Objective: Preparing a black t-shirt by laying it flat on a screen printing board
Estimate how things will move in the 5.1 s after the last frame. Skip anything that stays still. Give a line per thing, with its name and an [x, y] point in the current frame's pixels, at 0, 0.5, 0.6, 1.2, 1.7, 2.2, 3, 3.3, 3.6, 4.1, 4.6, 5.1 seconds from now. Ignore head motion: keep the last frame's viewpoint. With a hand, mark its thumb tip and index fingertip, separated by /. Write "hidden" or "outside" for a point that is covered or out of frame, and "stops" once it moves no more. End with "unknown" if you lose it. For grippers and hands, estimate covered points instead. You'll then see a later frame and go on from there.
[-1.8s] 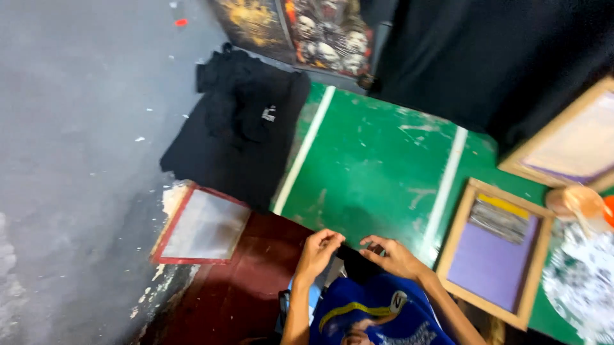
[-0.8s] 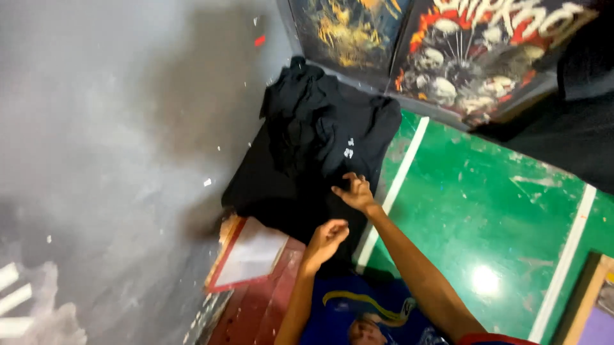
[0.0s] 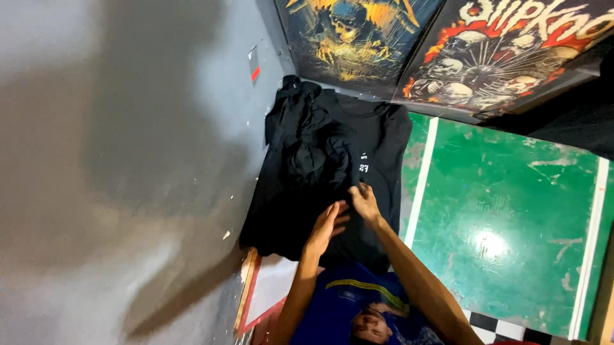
crumpled plain black t-shirt: [340, 169] [364, 246] [373, 239] [438, 268] [474, 280] [489, 289] [566, 304] [515, 284] [496, 239] [469, 263] [465, 244] [471, 282]
left hand: [336, 201]/[342, 200] [354, 218]/[350, 202] [361, 224]/[358, 208] [445, 253]/[445, 235] [481, 286]/[485, 268] [515, 322]/[520, 302] [539, 312]/[540, 295] [541, 286]/[496, 267] [476, 257]/[460, 239] [446, 228]/[428, 218] [453, 238]/[431, 237] [456, 274]/[466, 263]
right hand: [349, 186]/[355, 186] [392, 246]/[384, 243] [388, 255]/[387, 243] [470, 283]/[450, 273] [528, 297]/[495, 280] [523, 280]/[506, 281] outside [590, 276]/[543, 269] [544, 280]/[534, 270] [540, 265]/[529, 264] [486, 320]/[481, 282] [557, 273]/[560, 252]

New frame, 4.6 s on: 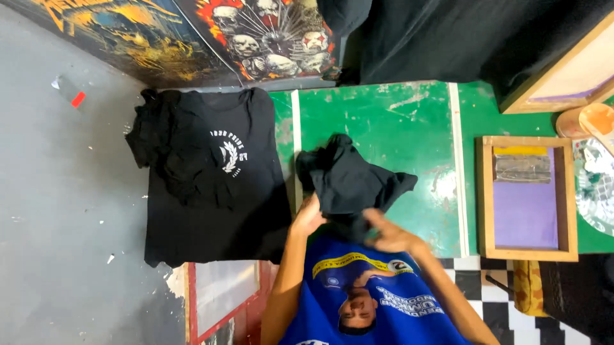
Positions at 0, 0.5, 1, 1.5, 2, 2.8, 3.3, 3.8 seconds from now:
crumpled plain black t-shirt: [353, 184] [368, 215] [363, 199] [356, 202] [350, 183] [341, 183] [348, 161] [370, 177]
left hand: [318, 183]/[314, 188] [340, 213]/[350, 201] [341, 188]/[325, 184] [339, 176]/[323, 179] [326, 184]/[321, 172] [289, 172]/[292, 171] [319, 156]/[325, 157] [343, 195]/[344, 179]
right hand: [376, 244]/[368, 212] [399, 181]/[401, 162] [372, 194]/[377, 198] [388, 208]/[385, 201] [382, 210]/[387, 212] [371, 164]/[368, 167] [360, 192]/[376, 162] [382, 165]/[380, 175]

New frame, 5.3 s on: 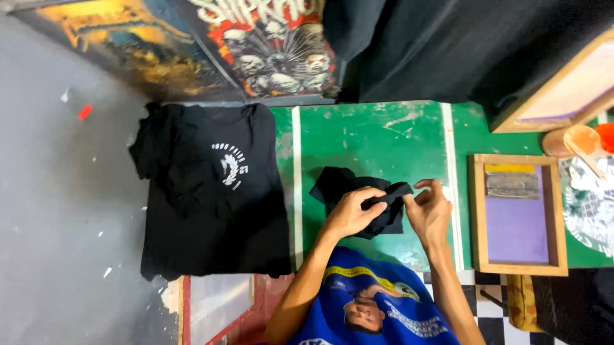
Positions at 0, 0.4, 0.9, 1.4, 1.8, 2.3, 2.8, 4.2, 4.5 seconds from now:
crumpled plain black t-shirt: [369, 199] [375, 201] [388, 194] [377, 197] [404, 206] [370, 200] [370, 200] [405, 213] [377, 197]
left hand: [384, 206]/[385, 197] [426, 221]/[409, 216] [434, 215]/[436, 206] [426, 218]/[428, 208] [413, 187]/[414, 163] [416, 226]/[409, 217] [411, 229]/[403, 228] [401, 185]/[407, 176] [431, 221]/[442, 198]
right hand: [403, 191]/[414, 187] [427, 206]/[435, 219] [432, 204]/[428, 191] [422, 199]/[429, 195] [420, 209]/[421, 212] [417, 210]/[421, 189] [417, 232]/[424, 223] [439, 219]/[467, 238] [439, 223]/[462, 242]

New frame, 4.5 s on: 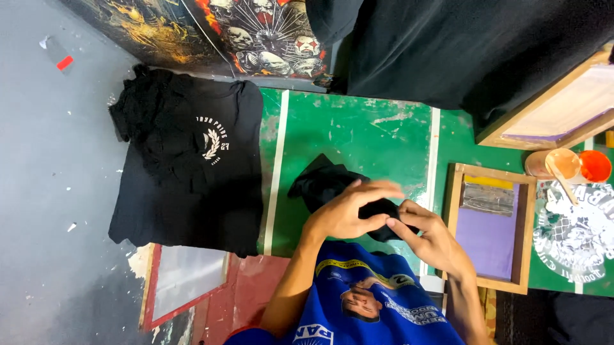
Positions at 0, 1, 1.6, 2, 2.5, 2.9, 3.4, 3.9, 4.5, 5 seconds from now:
crumpled plain black t-shirt: [336, 189] [341, 190] [349, 199] [350, 193] [366, 213] [368, 204] [373, 206] [367, 215] [368, 201] [392, 206]
left hand: [383, 218]/[397, 196] [387, 224]/[384, 226] [390, 222]/[389, 210] [387, 236]/[378, 230] [377, 222]/[373, 214] [391, 231]/[384, 236] [389, 243]/[382, 235] [383, 201]/[382, 181] [370, 159]/[365, 168] [393, 200]/[387, 178]
right hand: [390, 221]/[409, 242] [396, 228]/[394, 231] [390, 232]/[386, 236] [394, 230]/[394, 234] [395, 228]/[399, 237] [401, 236]/[404, 241] [396, 238]/[394, 245] [390, 231]/[389, 238] [392, 218]/[385, 213] [392, 216]/[415, 164]

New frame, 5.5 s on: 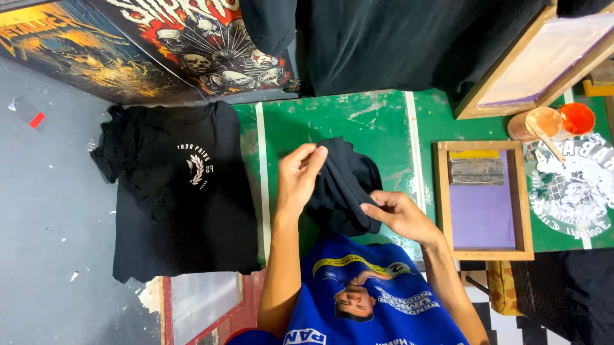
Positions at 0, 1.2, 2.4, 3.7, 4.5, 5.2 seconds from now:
crumpled plain black t-shirt: [343, 188] [351, 187] [337, 178] [342, 188] [378, 169] [351, 178]
left hand: [324, 153]/[326, 153] [342, 185]/[332, 168] [293, 138]/[292, 136] [333, 149]/[336, 144] [342, 189]/[336, 189] [337, 154]/[337, 152]
right hand: [368, 206]/[367, 212] [362, 194]/[360, 154] [363, 182]/[371, 190] [367, 203]/[373, 209] [404, 181]/[407, 120] [367, 196]/[353, 196]

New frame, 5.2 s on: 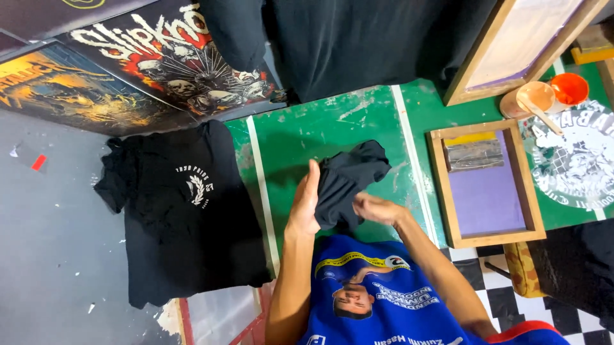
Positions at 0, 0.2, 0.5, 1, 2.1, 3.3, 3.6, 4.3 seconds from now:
left hand: [324, 161]/[326, 159] [320, 169]/[298, 148] [284, 170]/[297, 161] [333, 200]/[326, 158] [335, 178]/[334, 187] [317, 196]/[314, 203] [307, 186]/[313, 174] [314, 180]/[311, 160]
right hand: [365, 198]/[351, 199] [366, 171]/[359, 156] [368, 165]/[366, 156] [363, 177]/[359, 158] [354, 189]/[369, 206] [362, 176]/[356, 179] [378, 172]/[367, 165] [370, 166]/[373, 164]

